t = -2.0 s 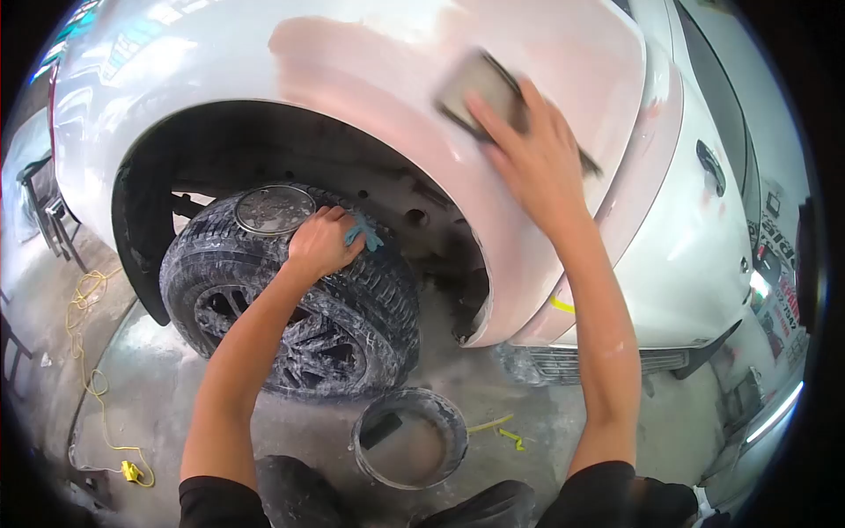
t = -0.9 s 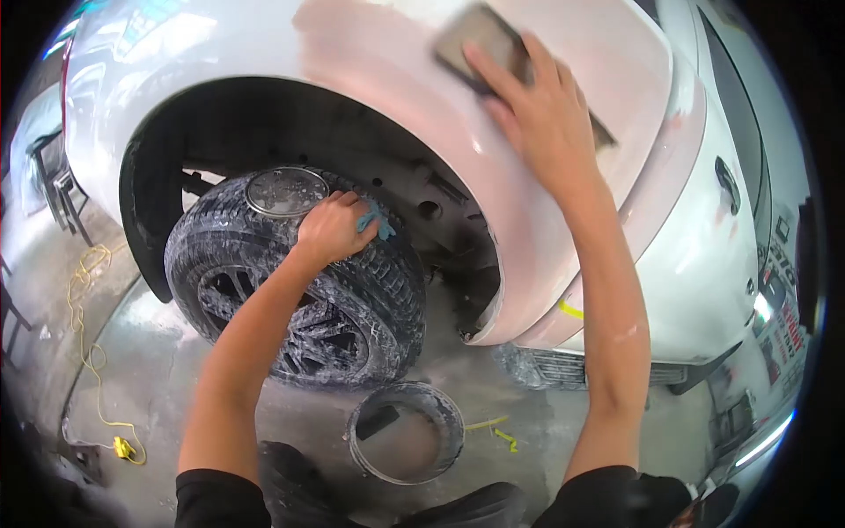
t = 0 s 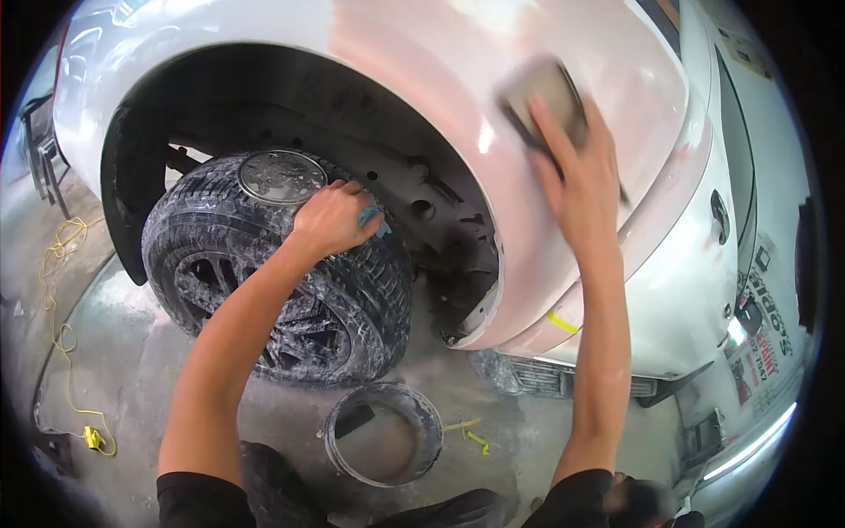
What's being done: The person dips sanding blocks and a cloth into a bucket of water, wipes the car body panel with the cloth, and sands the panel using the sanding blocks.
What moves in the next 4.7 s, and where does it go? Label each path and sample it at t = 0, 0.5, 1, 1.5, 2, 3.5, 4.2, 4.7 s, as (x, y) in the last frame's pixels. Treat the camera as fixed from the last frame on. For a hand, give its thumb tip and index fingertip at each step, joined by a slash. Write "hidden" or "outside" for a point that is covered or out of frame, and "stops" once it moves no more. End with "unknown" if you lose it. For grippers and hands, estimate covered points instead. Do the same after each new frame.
long sanding block with sandpaper: (557, 129) (555, 145) (567, 170) (568, 196) (559, 201) (547, 172) (539, 139) (564, 273)
right hand: (543, 154)/(532, 103) (547, 174)/(530, 128) (553, 196)/(544, 155) (556, 221)/(546, 188) (545, 215)/(534, 175) (537, 206)/(522, 168) (521, 168)/(503, 126) (536, 284)/(560, 255)

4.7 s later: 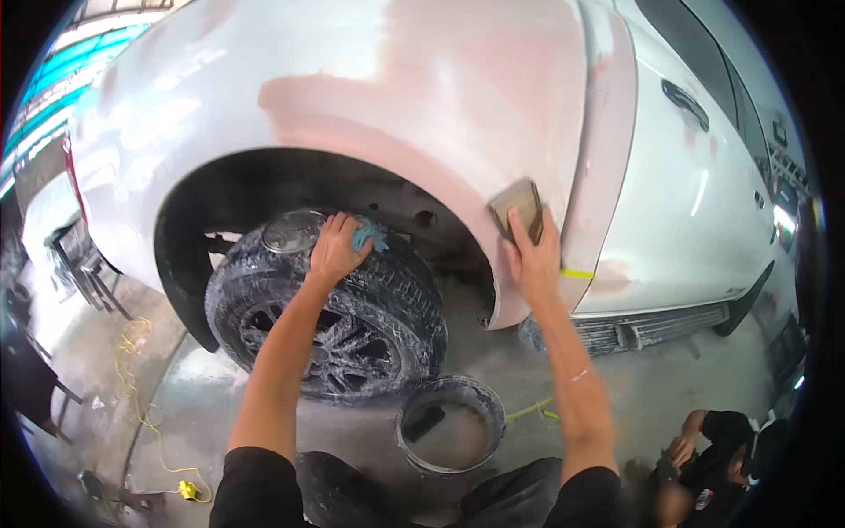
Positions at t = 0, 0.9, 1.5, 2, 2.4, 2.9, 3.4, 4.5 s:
long sanding block with sandpaper: (526, 224) (500, 384) (529, 390) (541, 392) (532, 398) (523, 387) (511, 387) (518, 248)
small blue cloth: (367, 236) (468, 155) (454, 436) (452, 431) (450, 428) (457, 144) (527, 241) hidden
left hand: (367, 240)/(358, 227) (464, 157)/(484, 144) (453, 445)/(458, 434) (442, 467)/(444, 462) (449, 436)/(451, 424) (443, 151)/(478, 114) (513, 271)/(532, 264) (241, 223)/(240, 212)
right hand: (508, 243)/(511, 210) (498, 385)/(507, 357) (539, 374)/(538, 363) (544, 380)/(541, 371) (542, 378)/(538, 368) (535, 364)/(533, 352) (520, 363)/(520, 350) (484, 261)/(483, 220)

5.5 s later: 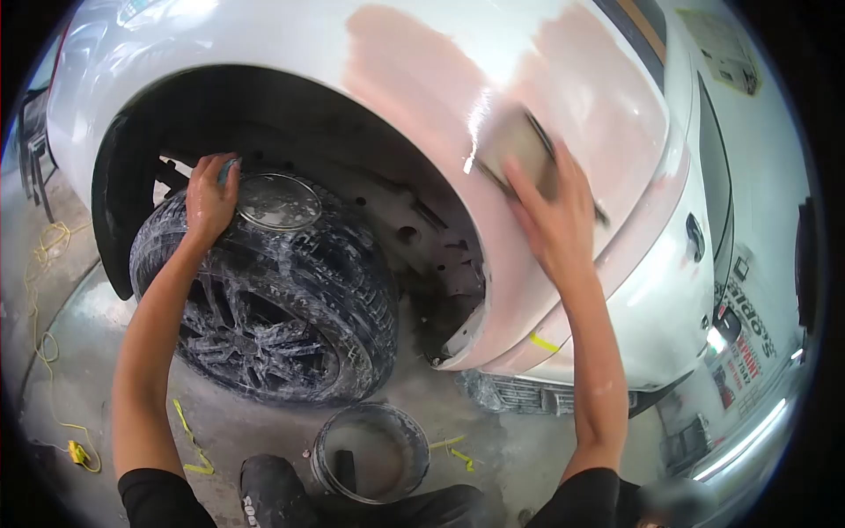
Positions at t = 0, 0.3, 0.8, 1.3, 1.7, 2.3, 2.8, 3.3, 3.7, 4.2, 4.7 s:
long sanding block with sandpaper: (535, 169) (449, 57) (424, 40) (415, 39) (431, 47) (441, 48) (450, 42) (459, 43) (441, 24) (448, 30) (423, 35)
right hand: (525, 203)/(510, 167) (426, 73)/(392, 30) (416, 71)/(370, 24) (395, 57)/(349, 20) (420, 69)/(369, 28) (416, 75)/(375, 33) (414, 47)/(389, 6) (422, 58)/(388, 17) (412, 37)/outside (423, 41)/outside (391, 55)/(359, 18)

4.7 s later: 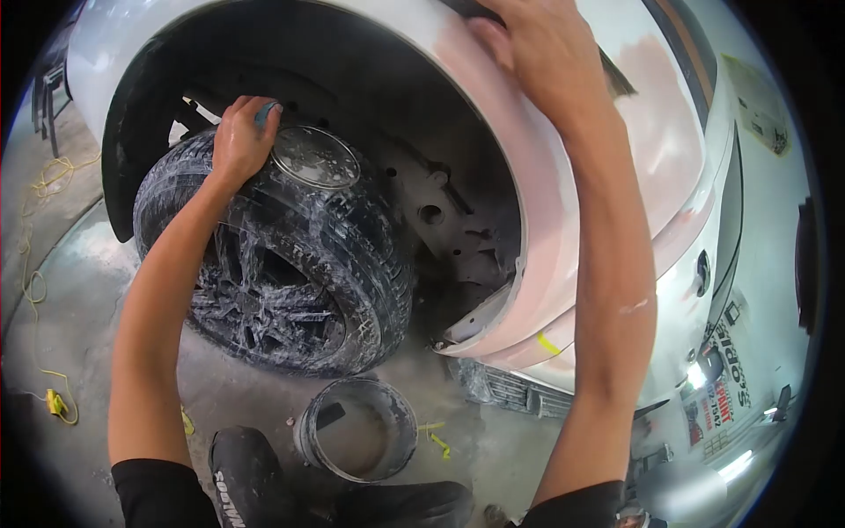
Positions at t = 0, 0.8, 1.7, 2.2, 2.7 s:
long sanding block with sandpaper: (535, 26) (553, 78) (588, 139) (566, 96) (489, 25)
left hand: (276, 107)/(272, 101) (276, 106)/(271, 100) (275, 107)/(271, 101) (275, 106)/(271, 99) (260, 104)/(251, 98)
right hand: (495, 35)/outside (544, 104)/(516, 58) (566, 164)/(555, 123) (541, 111)/(524, 65) (512, 67)/(504, 24)

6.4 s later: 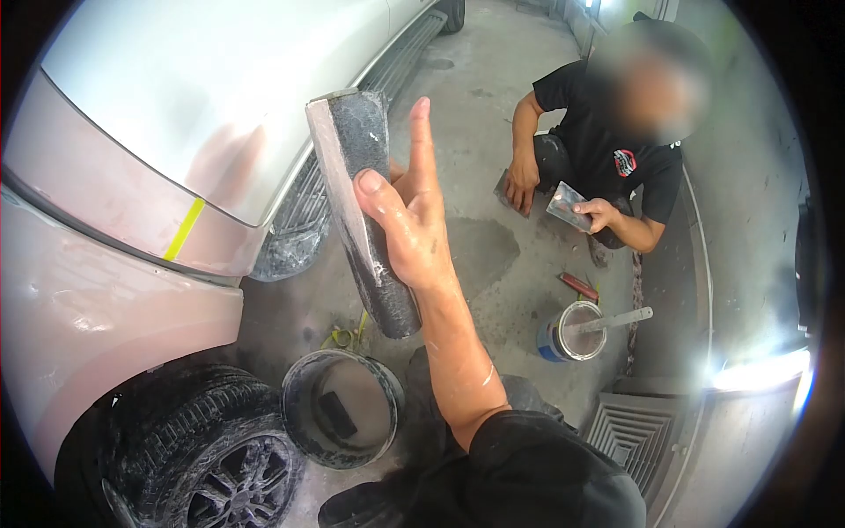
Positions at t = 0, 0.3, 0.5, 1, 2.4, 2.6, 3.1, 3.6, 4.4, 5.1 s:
long sanding block with sandpaper: hidden hidden hidden (369, 212) (270, 345) (258, 323) (305, 347) (297, 350) stops

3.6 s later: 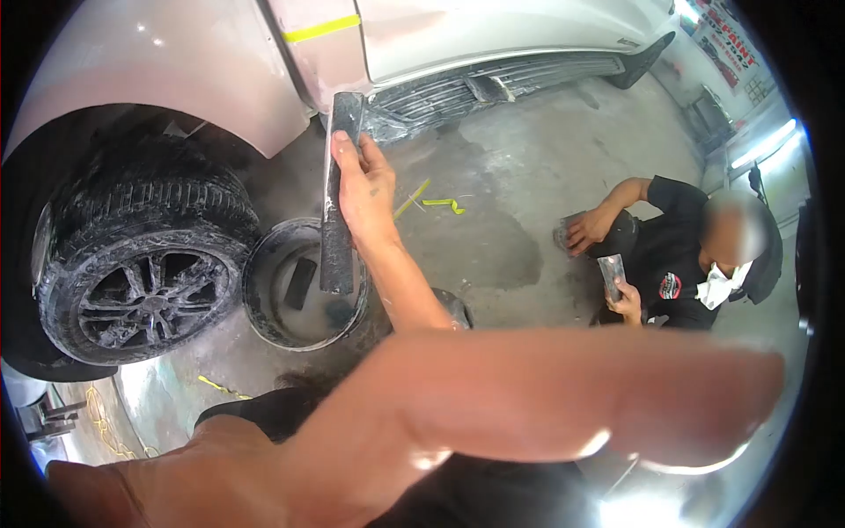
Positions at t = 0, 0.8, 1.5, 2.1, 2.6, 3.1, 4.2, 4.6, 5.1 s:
long sanding block with sandpaper: (339, 193) (332, 196) (331, 193) (335, 194) (350, 185) (354, 199) (371, 197) stops
right hand: (337, 135)/(337, 135) (327, 137)/(327, 132) (325, 136)/(325, 131) (329, 134)/(328, 132) (359, 128)/(360, 132) (378, 150)/(377, 155) (392, 138)/(376, 146) (392, 135)/(376, 141) (395, 138)/(387, 141)

